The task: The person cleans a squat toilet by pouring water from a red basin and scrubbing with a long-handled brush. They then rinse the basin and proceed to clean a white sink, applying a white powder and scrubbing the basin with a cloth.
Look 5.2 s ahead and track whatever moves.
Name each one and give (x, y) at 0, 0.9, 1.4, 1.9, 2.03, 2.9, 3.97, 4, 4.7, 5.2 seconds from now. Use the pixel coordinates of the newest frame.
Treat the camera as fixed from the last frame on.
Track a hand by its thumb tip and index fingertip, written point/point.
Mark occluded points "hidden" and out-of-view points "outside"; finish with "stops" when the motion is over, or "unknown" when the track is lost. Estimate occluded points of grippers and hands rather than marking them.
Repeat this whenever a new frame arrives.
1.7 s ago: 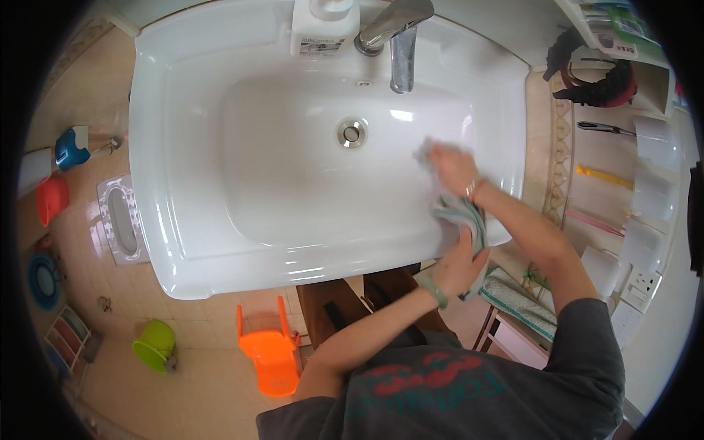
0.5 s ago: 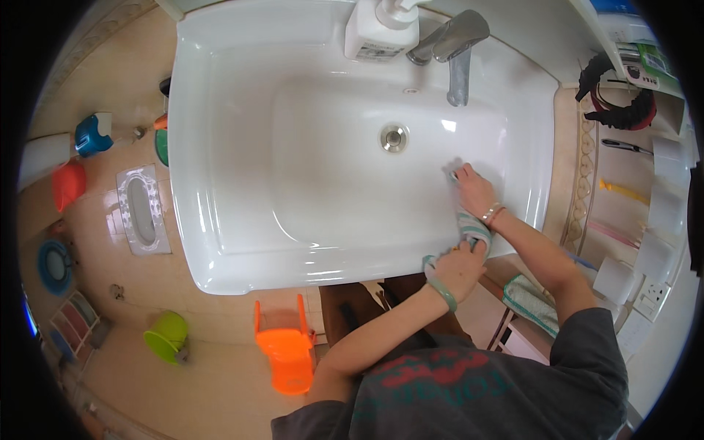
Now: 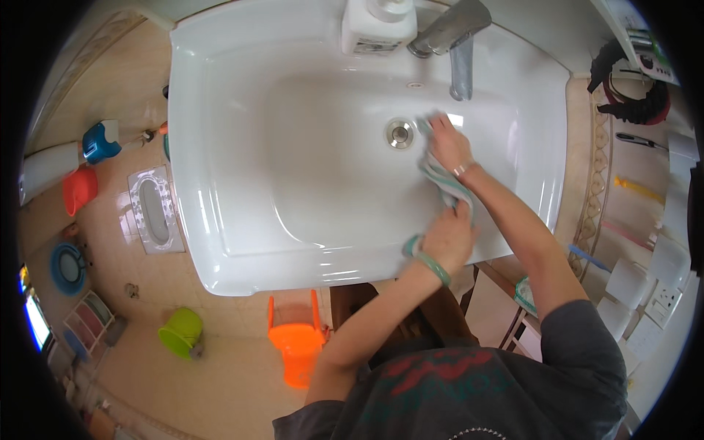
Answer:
white and green striped cloth: (447, 181) (412, 186) (440, 234) (492, 207) (475, 245) (385, 275) (458, 235) (469, 225) (482, 134) (483, 131)
left hand: (475, 235)/(463, 211) (451, 230)/(430, 206) (476, 280)/(462, 256) (511, 249)/(501, 230) (495, 288)/(487, 267) (428, 307)/(415, 287) (464, 257)/(456, 241) (474, 244)/(466, 228) (487, 161)/(473, 137) (491, 90)/(489, 58)
right hand: (435, 138)/(431, 127) (388, 135)/(379, 123) (398, 190)/(392, 178) (476, 155)/(473, 145) (440, 190)/(440, 179) (314, 231)/(319, 222) (444, 162)/(441, 147) (470, 145)/(469, 128) (490, 107)/(486, 82) (488, 92)/(487, 74)

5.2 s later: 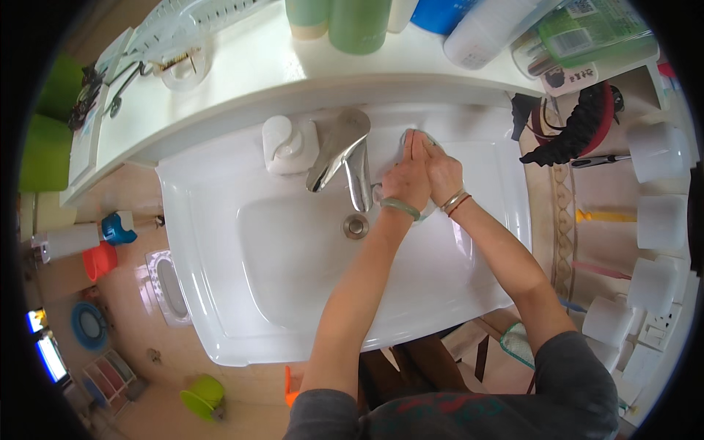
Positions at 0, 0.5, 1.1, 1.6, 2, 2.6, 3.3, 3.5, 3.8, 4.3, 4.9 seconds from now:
white and green striped cloth: (424, 207) (400, 166) (406, 204) (396, 205) (397, 207) (408, 208) (416, 193) (426, 185) (413, 184) (407, 187) (458, 208)
left hand: (421, 166)/(414, 134) (416, 177)/(410, 147) (393, 176)/(392, 143) (380, 170)/(366, 139) (378, 176)/(361, 146) (384, 181)/(366, 155) (439, 199)/(429, 168) (450, 196)/(452, 159) (438, 188)/(437, 150) (432, 196)/(428, 162) (488, 217)/(489, 193)
right hand: (424, 166)/(419, 147) (421, 174)/(415, 154) (403, 169)/(397, 155) (375, 156)/(371, 147) (367, 154)/(368, 149) (370, 149)/(359, 136) (439, 168)/(435, 152) (453, 167)/(453, 152) (442, 174)/(441, 164) (434, 169)/(431, 154) (494, 207)/(497, 194)

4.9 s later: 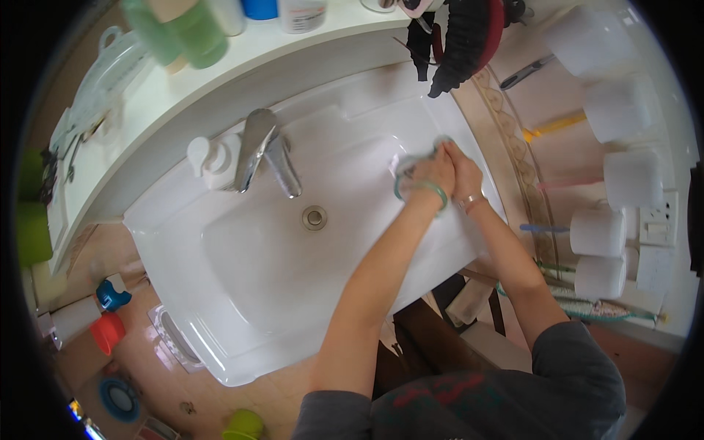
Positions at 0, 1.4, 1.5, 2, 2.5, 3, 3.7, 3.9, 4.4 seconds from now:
white and green striped cloth: (409, 170) (273, 236) (272, 235) (258, 248) (258, 249) (258, 252) (245, 239) (249, 250) (226, 233)
white soap pump bottle: (218, 161) (221, 170) (222, 171) (142, 216) (176, 179) (236, 155) (230, 160) stops
left hand: (443, 171)/(437, 147) (234, 159)/(212, 147) (236, 161)/(214, 149) (156, 211)/(139, 196) (191, 178)/(176, 168) (242, 152)/(223, 143) (194, 231)/(191, 214) (201, 278)/(191, 263) (184, 238)/(170, 220)
right hand: (445, 159)/(445, 145) (276, 180)/(273, 163) (276, 179)/(274, 163) (227, 195)/(220, 180) (257, 208)/(245, 192) (266, 222)/(254, 202) (198, 244)/(199, 239) (213, 289)/(211, 285) (182, 241)/(181, 236)

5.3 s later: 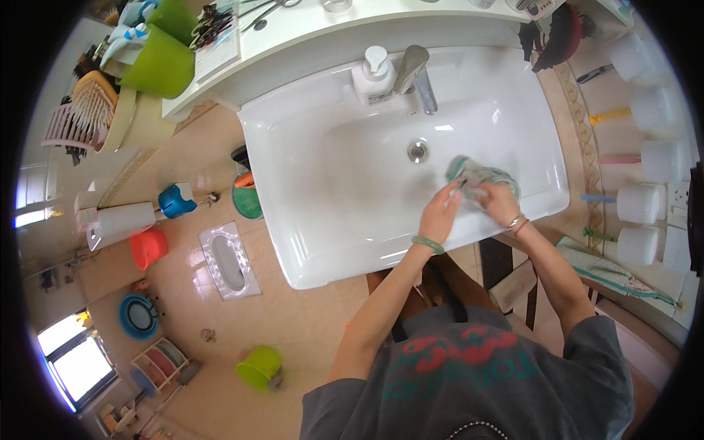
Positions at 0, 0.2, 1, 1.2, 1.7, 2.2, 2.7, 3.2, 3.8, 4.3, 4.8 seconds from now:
white and green striped cloth: (476, 179) (463, 183) (462, 192) (434, 230) (468, 156) (476, 146) (471, 138) (482, 165) (468, 147) (476, 164) (469, 147)
left hand: (457, 195)/(454, 185) (438, 180)/(446, 184) (462, 202)/(441, 190) (434, 227)/(413, 219) (475, 169)/(462, 160) (484, 161)/(461, 139) (481, 149)/(460, 125) (491, 179)/(473, 151) (486, 164)/(466, 141) (482, 181)/(467, 152) (481, 157)/(461, 132)
right hand: (475, 197)/(472, 191) (463, 152)/(455, 153) (457, 171)/(450, 163) (402, 204)/(393, 195) (463, 118)/(457, 104) (451, 95)/(442, 81) (460, 100)/(450, 82) (465, 119)/(452, 100) (452, 101)/(444, 85) (455, 115)/(445, 100) (452, 99)/(445, 83)

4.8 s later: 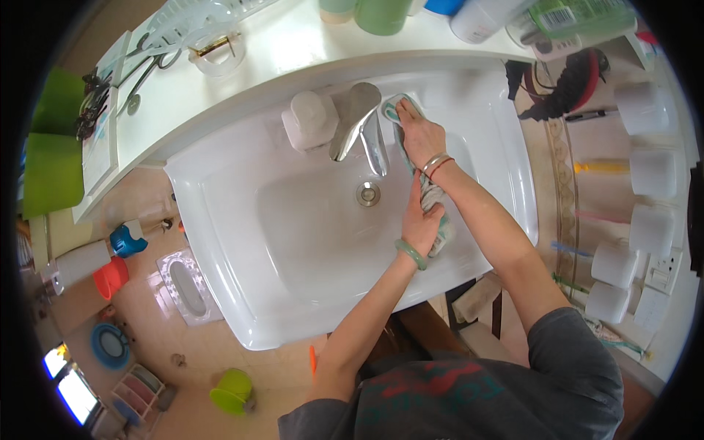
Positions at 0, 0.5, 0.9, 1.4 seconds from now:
white and green striped cloth: (429, 191) (437, 220) (433, 214) (431, 196)
left hand: (443, 207)/(421, 173) (441, 235)/(424, 201) (440, 240)/(424, 205) (453, 224)/(435, 190)
right hand: (412, 132)/(404, 112) (417, 157)/(406, 138) (419, 153)/(411, 134) (423, 149)/(408, 131)

